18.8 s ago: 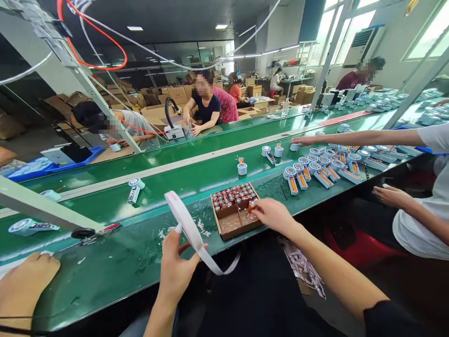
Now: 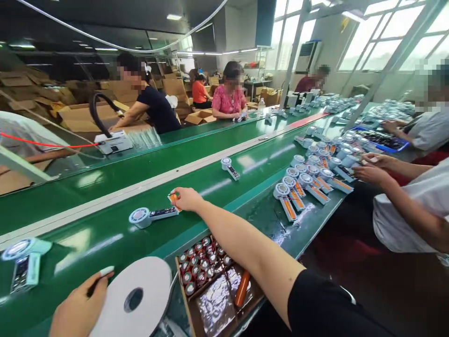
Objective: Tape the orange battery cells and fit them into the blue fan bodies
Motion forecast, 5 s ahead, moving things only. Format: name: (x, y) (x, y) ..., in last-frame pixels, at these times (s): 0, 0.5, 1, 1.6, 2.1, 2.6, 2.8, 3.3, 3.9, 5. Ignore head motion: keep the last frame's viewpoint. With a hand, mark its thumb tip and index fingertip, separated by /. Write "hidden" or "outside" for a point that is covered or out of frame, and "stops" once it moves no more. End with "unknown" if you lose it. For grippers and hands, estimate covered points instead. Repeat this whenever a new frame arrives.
orange battery cell: (173, 198) (182, 193) (178, 200) (174, 199) (178, 197) (177, 198) (178, 197) (177, 200) stops
left hand: (100, 279)/(107, 276) (101, 288)/(111, 280) (102, 289)/(112, 283) (99, 290)/(106, 283) (98, 289)/(103, 286) (97, 292)/(103, 285) stops
right hand: (169, 205)/(168, 196) (179, 188)/(179, 185) (174, 195)/(174, 190) (168, 192)/(168, 193) (172, 189)/(172, 190) (173, 192)/(174, 190) (174, 191)/(175, 190) (172, 191)/(173, 192) stops

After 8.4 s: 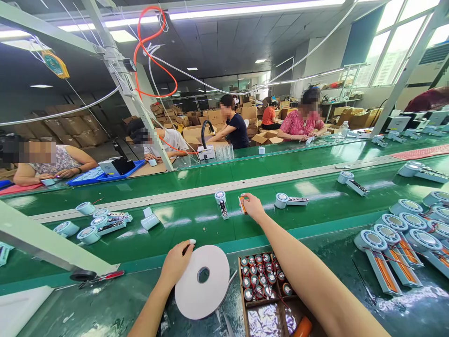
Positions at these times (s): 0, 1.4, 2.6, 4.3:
light blue fan housing piece: (149, 220) (149, 220) (149, 220) (245, 218)
left hand: (192, 244)/(195, 243) (192, 242)/(194, 243) (192, 244)/(196, 246) (231, 221)/(228, 219)

